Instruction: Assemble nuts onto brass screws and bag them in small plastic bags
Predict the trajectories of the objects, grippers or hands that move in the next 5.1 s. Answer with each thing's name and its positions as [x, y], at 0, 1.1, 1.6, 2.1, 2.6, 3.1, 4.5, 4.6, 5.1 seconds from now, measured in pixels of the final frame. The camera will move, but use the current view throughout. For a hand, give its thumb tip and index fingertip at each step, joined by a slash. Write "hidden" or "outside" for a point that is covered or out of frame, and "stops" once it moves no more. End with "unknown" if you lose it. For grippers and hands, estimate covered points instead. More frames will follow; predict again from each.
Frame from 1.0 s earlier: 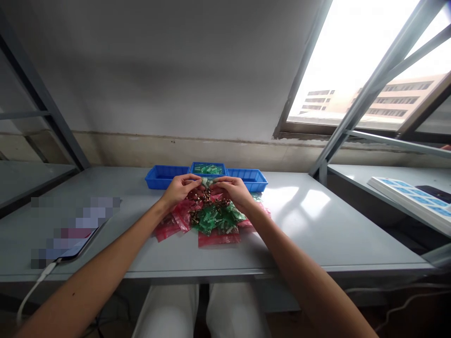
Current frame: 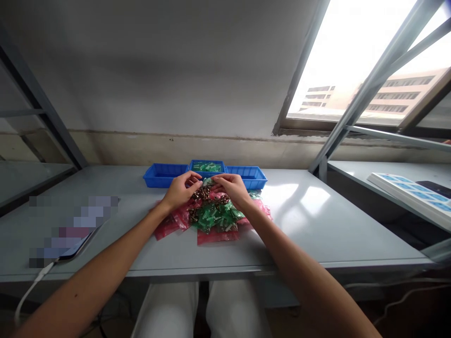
small green plastic bag: hidden [204, 196] [200, 176] [204, 175] [204, 174] [204, 177] hidden hidden hidden
left hand: [203, 183]/[202, 181] [212, 206]/[216, 192] [195, 174]/[196, 171] [200, 177]/[196, 177] [200, 177]/[197, 177] [198, 175]/[198, 176] [210, 228]/[210, 213] [208, 234]/[212, 215] [205, 231]/[210, 217]
right hand: [213, 178]/[211, 180] [213, 174]/[210, 177] [201, 182]/[210, 190] [208, 176]/[211, 183] [210, 175]/[217, 185] [216, 178]/[209, 173] [209, 179]/[204, 173] [203, 180]/[200, 172] [202, 174]/[202, 168]

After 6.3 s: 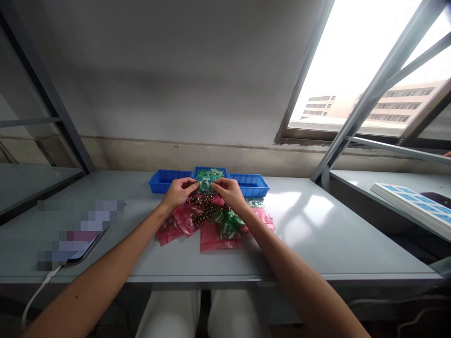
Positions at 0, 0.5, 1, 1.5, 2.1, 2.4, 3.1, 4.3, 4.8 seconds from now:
small green plastic bag: [205, 185] [206, 183] [206, 184] [205, 183] [216, 156] [212, 173] hidden hidden hidden
small clear plastic bag: hidden hidden hidden hidden hidden hidden [234, 209] [210, 191] [206, 187]
left hand: [203, 183]/[200, 185] [202, 184]/[200, 185] [195, 185]/[201, 183] [201, 187]/[194, 184] [199, 192]/[198, 192] [201, 197]/[202, 199] [206, 203]/[207, 206] [208, 191]/[204, 185] [206, 187]/[202, 185]
right hand: [211, 183]/[214, 190] [212, 183]/[213, 184] [218, 188]/[210, 182] [211, 184]/[210, 175] [221, 161]/[218, 157] [219, 175]/[213, 174] [238, 217]/[232, 204] [214, 187]/[213, 184] [209, 190]/[213, 194]

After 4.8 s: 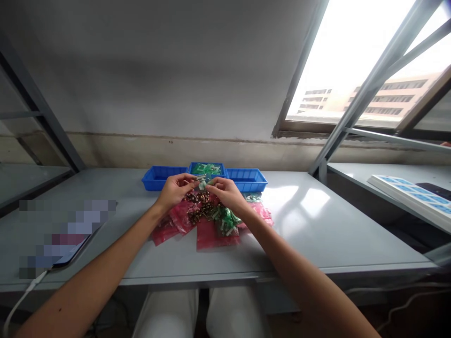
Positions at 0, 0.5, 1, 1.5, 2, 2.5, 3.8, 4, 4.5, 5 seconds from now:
left hand: [202, 184]/[198, 181] [203, 186]/[204, 184] [204, 185]/[200, 180] [201, 184]/[204, 181] [201, 183]/[196, 181] [200, 182]/[191, 181] [198, 196]/[200, 197] [198, 196]/[201, 197] [220, 225]/[219, 212] [222, 225]/[226, 212]
right hand: [205, 186]/[209, 190] [212, 180]/[212, 182] [210, 182]/[212, 181] [215, 182]/[211, 178] [211, 184]/[210, 179] [210, 185]/[211, 176] [190, 173]/[195, 175] [196, 173]/[196, 174] [253, 208]/[242, 202] [257, 203]/[248, 197]

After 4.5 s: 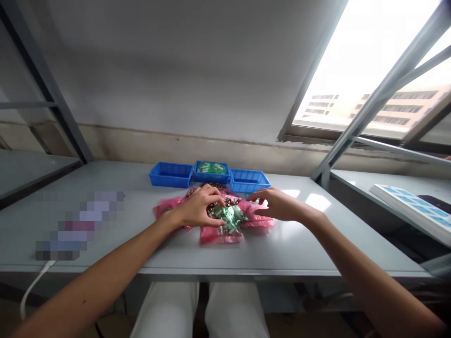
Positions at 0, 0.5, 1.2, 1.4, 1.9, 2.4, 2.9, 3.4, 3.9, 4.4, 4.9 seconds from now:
small clear plastic bag: hidden [256, 201] [213, 171] [209, 179] [211, 180] [212, 182] [214, 183] [212, 183] [211, 180] [211, 180] [215, 165]
left hand: [224, 223]/[224, 210] [226, 223]/[230, 211] [213, 185]/[211, 186] [208, 180]/[202, 178] [206, 181]/[207, 182] [209, 178]/[207, 179] [214, 188]/[212, 178] [212, 181]/[207, 179] [208, 180]/[207, 179] [209, 180]/[205, 178] [227, 219]/[228, 207]
right hand: [257, 209]/[246, 203] [260, 204]/[251, 198] [216, 172]/[217, 172] [212, 181]/[213, 180] [216, 178]/[215, 186] [217, 180]/[215, 184] [220, 179]/[219, 185] [218, 182]/[218, 182] [222, 182]/[216, 179] [214, 186]/[216, 182] [220, 166]/[219, 163]

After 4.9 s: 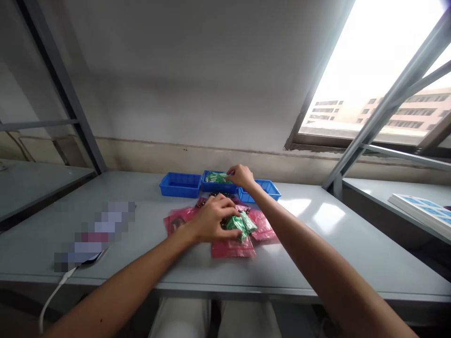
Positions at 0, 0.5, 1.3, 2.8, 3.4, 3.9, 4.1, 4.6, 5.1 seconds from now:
small green plastic bag: [235, 223] [237, 228] [239, 225] [223, 193] [223, 197] [222, 196] [224, 183] [229, 179] hidden
left hand: [239, 232]/[239, 219] [238, 234]/[243, 228] [237, 219]/[240, 219] [220, 196]/[212, 194] [215, 196]/[217, 197] [218, 197]/[219, 194] [215, 197]/[219, 191] [239, 245]/[244, 227] [238, 240]/[244, 229]
right hand: [228, 176]/[227, 173] [222, 182]/[221, 187] [241, 195]/[237, 200] [230, 200]/[231, 185] [234, 198]/[229, 196] [227, 200]/[225, 195] [231, 183]/[229, 179] [228, 180]/[225, 178] [225, 184]/[224, 184]

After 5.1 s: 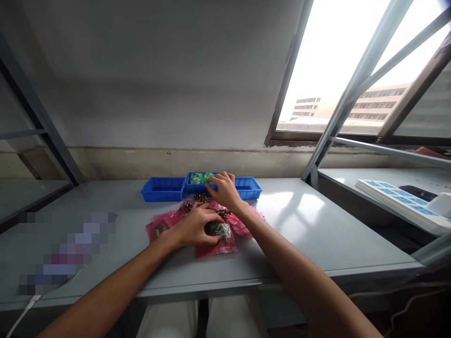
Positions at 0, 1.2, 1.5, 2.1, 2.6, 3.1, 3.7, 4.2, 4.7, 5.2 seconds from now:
small clear plastic bag: [219, 229] [201, 193] [202, 196] [202, 196] [204, 192] [203, 195] [207, 166] [200, 178] hidden hidden
left hand: [220, 238]/[226, 226] [198, 192]/[196, 194] [201, 198]/[201, 194] [200, 193]/[198, 193] [197, 194]/[200, 191] [199, 194]/[197, 194] [213, 223]/[213, 214] [213, 231]/[215, 220] [214, 226]/[212, 228] [214, 218]/[214, 222]
right hand: [207, 184]/[206, 184] [207, 191]/[208, 191] [205, 192]/[207, 197] [205, 193]/[205, 196] [214, 190]/[210, 190] [209, 193]/[213, 190] [209, 167]/[206, 167] [194, 183]/[200, 186] [203, 181]/[206, 184] [195, 182]/[200, 184]

